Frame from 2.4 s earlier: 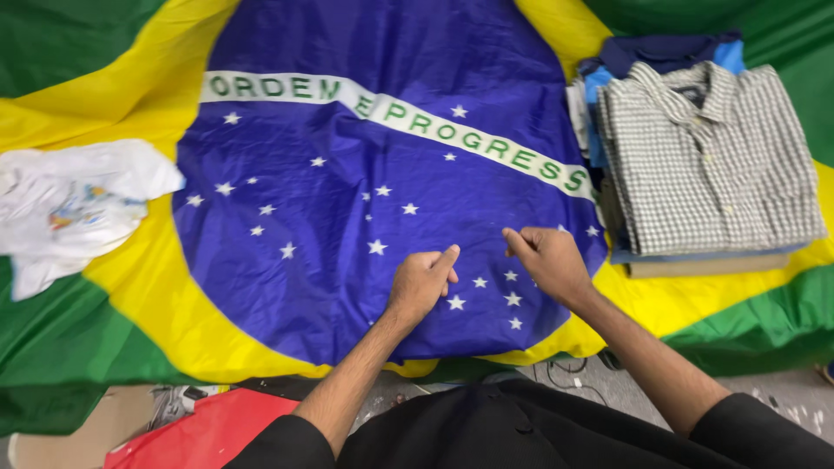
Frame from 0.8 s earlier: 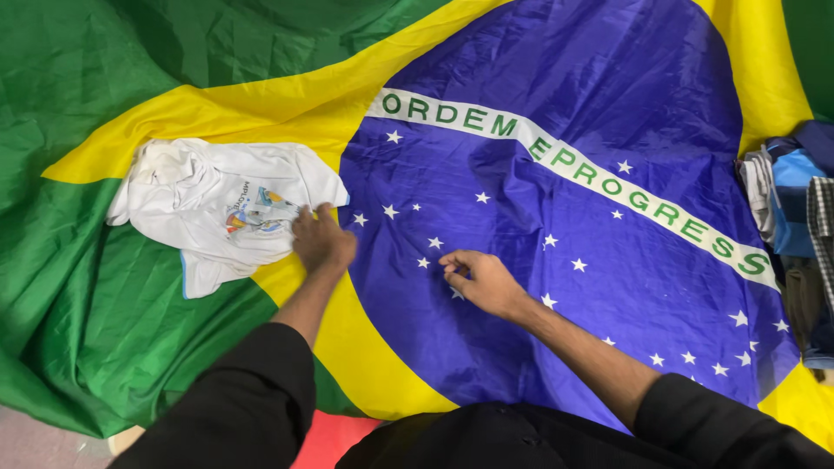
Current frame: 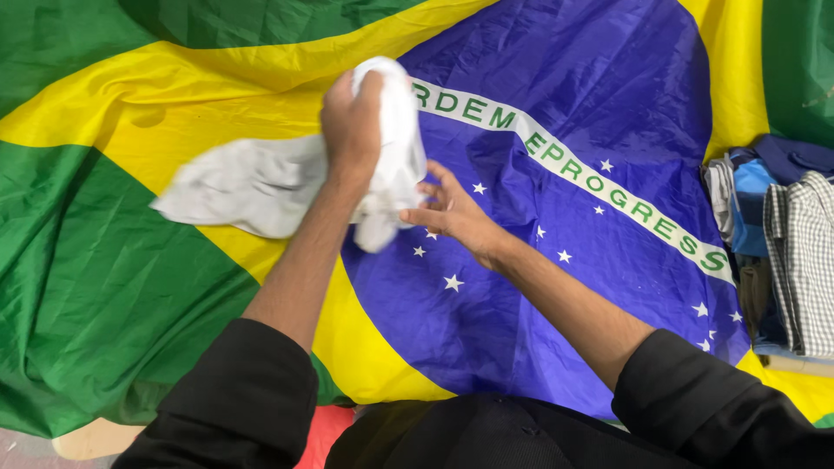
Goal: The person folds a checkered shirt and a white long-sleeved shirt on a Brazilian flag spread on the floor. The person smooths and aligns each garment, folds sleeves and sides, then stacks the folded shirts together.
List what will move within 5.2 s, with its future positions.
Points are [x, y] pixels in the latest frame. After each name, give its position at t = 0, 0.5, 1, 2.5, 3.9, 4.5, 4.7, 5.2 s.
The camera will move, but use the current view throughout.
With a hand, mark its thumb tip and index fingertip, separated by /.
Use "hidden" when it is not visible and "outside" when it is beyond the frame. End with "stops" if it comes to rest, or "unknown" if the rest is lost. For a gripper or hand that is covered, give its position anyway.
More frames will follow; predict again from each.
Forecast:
white polo shirt with blue trim: [332, 169] [526, 183] [522, 243] [553, 240] [556, 243] [560, 251] [558, 254] [568, 252]
left hand: [372, 78]/[382, 85] [600, 66]/[591, 78] [487, 247]/[458, 209] [435, 208]/[435, 204] [393, 226]/[382, 231] [403, 258]/[389, 274] [410, 254]/[396, 269] [413, 201]/[409, 207]
right hand: [410, 215]/[427, 169] [538, 198]/[562, 139] [608, 236]/[594, 243] [663, 251]/[679, 238] [693, 243]/[691, 241] [719, 260]/[713, 257] [706, 272]/[702, 271] [722, 246]/[719, 245]

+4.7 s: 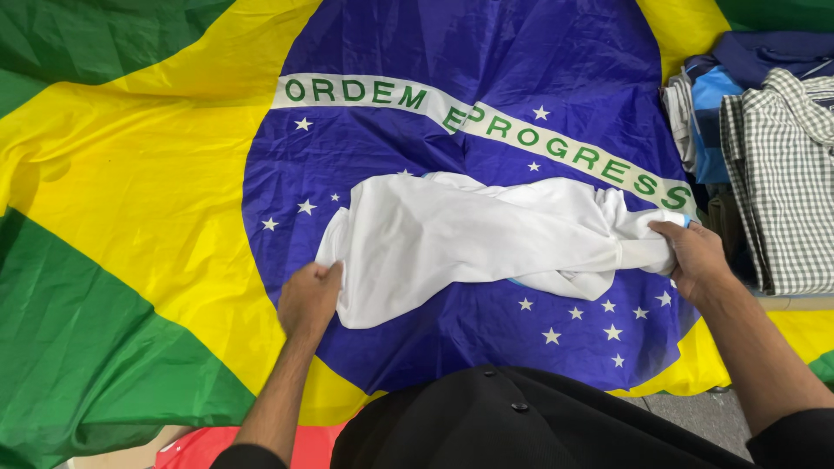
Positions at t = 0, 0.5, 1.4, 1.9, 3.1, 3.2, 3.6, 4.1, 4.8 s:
white polo shirt with blue trim: [485, 237] [489, 236] [482, 244] [470, 228] [452, 253] [453, 254] [437, 250] [427, 220] [413, 239]
left hand: [339, 268]/[332, 284] [322, 217]/[325, 222] [377, 254]/[354, 236] [314, 175]/[301, 177] [300, 246]/[288, 230] [296, 237]/[283, 227] [442, 278]/[413, 210] [442, 167]/[460, 180] [406, 245]/[400, 226]
right hand: [652, 220]/[652, 218] [663, 190]/[663, 188] [635, 219]/[637, 216] [638, 234]/[647, 208] [576, 302]/[586, 274] [561, 326]/[570, 281] [560, 255]/[559, 258] [539, 228]/[530, 199] [515, 233]/[508, 226]

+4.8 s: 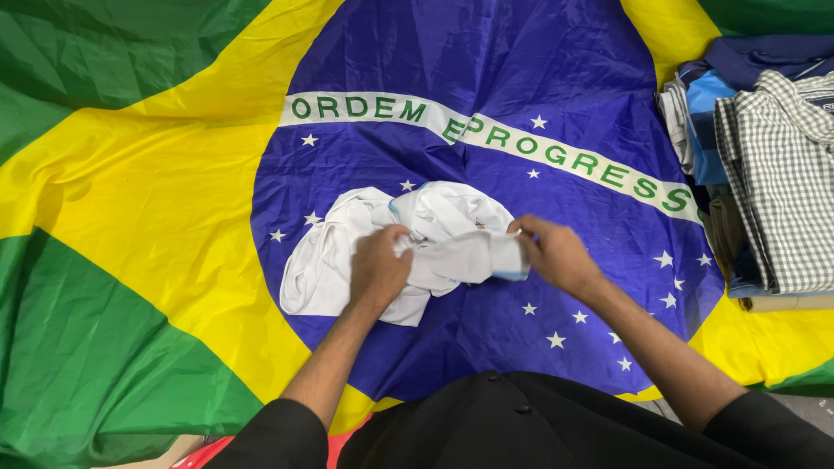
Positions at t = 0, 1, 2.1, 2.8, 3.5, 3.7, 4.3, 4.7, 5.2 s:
white polo shirt with blue trim: [417, 248] [411, 254] [417, 242] [395, 248] [393, 245] [392, 245] [394, 247] [397, 248] [402, 247]
left hand: [410, 254]/[405, 235] [436, 230]/[430, 237] [506, 141]/[512, 162] [477, 238]/[468, 242] [460, 236]/[456, 244] [471, 238]/[467, 245] [471, 244]/[470, 248] [478, 259]/[477, 264] [470, 271]/[471, 268]
right hand: [518, 239]/[511, 232] [458, 275]/[456, 292] [497, 204]/[493, 187] [487, 234]/[483, 234] [498, 232]/[498, 239] [488, 239]/[486, 247] [489, 246]/[482, 254] [484, 263]/[493, 268] [489, 272]/[483, 274]

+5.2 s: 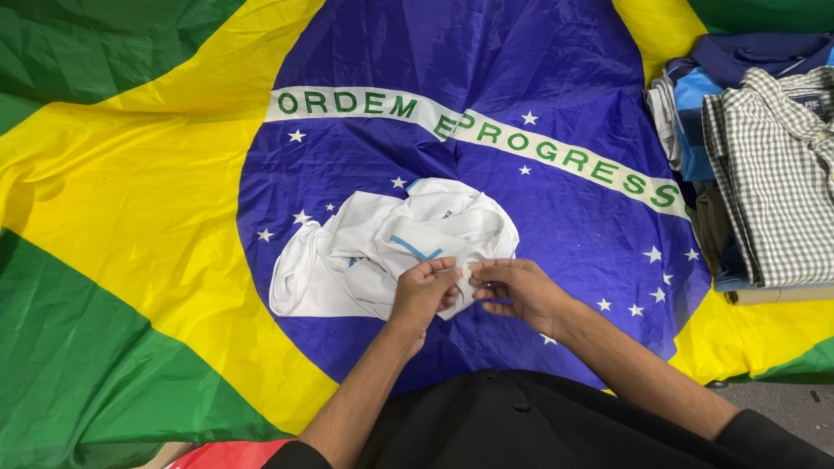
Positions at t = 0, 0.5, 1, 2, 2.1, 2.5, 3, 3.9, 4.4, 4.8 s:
left hand: [460, 270]/[460, 268] [471, 284]/[468, 261] [471, 254]/[455, 251] [474, 271]/[466, 255] [471, 275]/[463, 260] [473, 273]/[466, 258] [478, 265]/[460, 272] [473, 264]/[464, 272] [477, 265]/[464, 275] [468, 258]/[460, 269]
right hand: [478, 272]/[472, 273] [494, 276]/[499, 281] [501, 266]/[502, 266] [480, 270]/[482, 273] [482, 274]/[484, 273] [483, 271]/[490, 277] [483, 265]/[490, 271] [485, 266]/[493, 271] [487, 272]/[499, 273] [488, 276]/[475, 265]

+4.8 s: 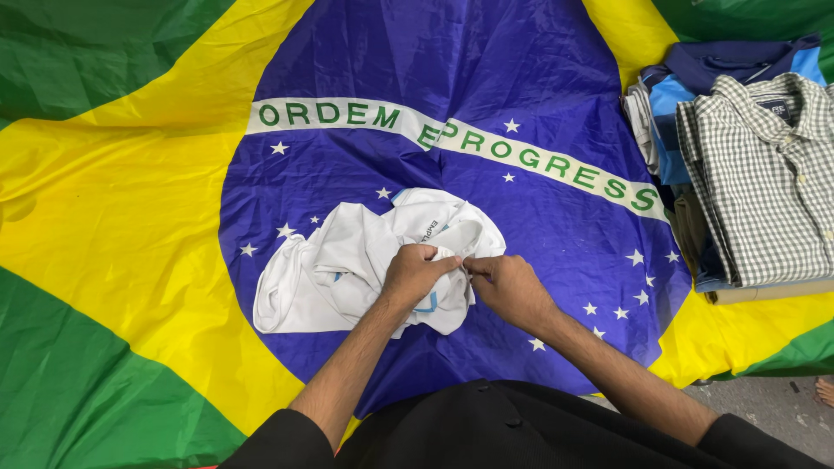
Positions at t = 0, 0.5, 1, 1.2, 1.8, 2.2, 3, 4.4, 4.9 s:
left hand: [458, 261]/[451, 272] [454, 264]/[449, 278] [460, 269]/[456, 276] [460, 267]/[450, 275] [452, 257]/[438, 265] [453, 227]/[453, 231] [457, 244]/[457, 257] [444, 259]/[444, 270] [448, 263]/[448, 275]
right hand: [479, 279]/[465, 268] [467, 271]/[464, 273] [466, 271]/[466, 273] [462, 269]/[458, 265] [493, 232]/[494, 242] [481, 223]/[477, 224] [465, 246]/[465, 226] [457, 265]/[459, 258] [458, 266]/[458, 257]

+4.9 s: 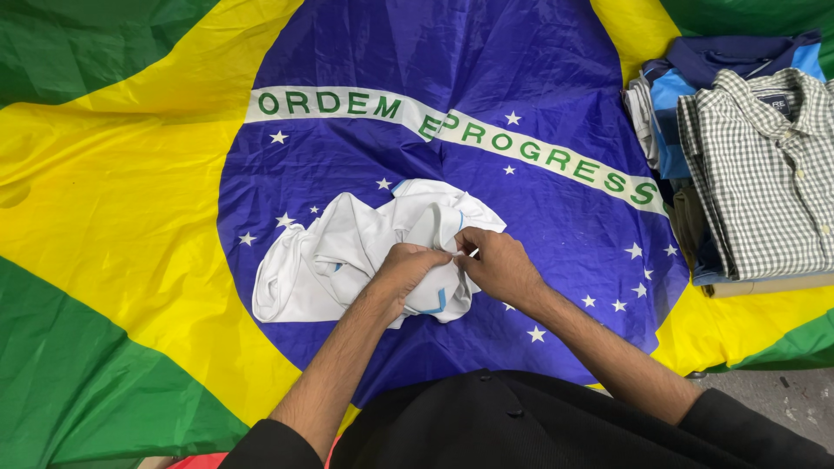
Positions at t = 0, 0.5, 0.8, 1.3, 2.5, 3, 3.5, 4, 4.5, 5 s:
white polo shirt with blue trim: [373, 253] [372, 251] [373, 250] [372, 251] [371, 252] [368, 256] [384, 256] [381, 257] [371, 256] [393, 204]
left hand: [447, 256]/[446, 269] [449, 245]/[443, 266] [443, 241]/[442, 261] [442, 250]/[443, 266] [444, 255]/[441, 269] [450, 244]/[447, 235] [392, 238]/[380, 231] [392, 250]/[364, 216] [398, 262]/[383, 255] [328, 96]/[326, 95]
right hand: [457, 259]/[457, 250] [456, 252]/[456, 247] [455, 253]/[450, 241] [452, 253]/[451, 244] [450, 258]/[450, 253] [454, 246]/[450, 237] [472, 254]/[464, 260] [466, 242]/[459, 211] [431, 228]/[431, 224] [487, 154]/[482, 134]

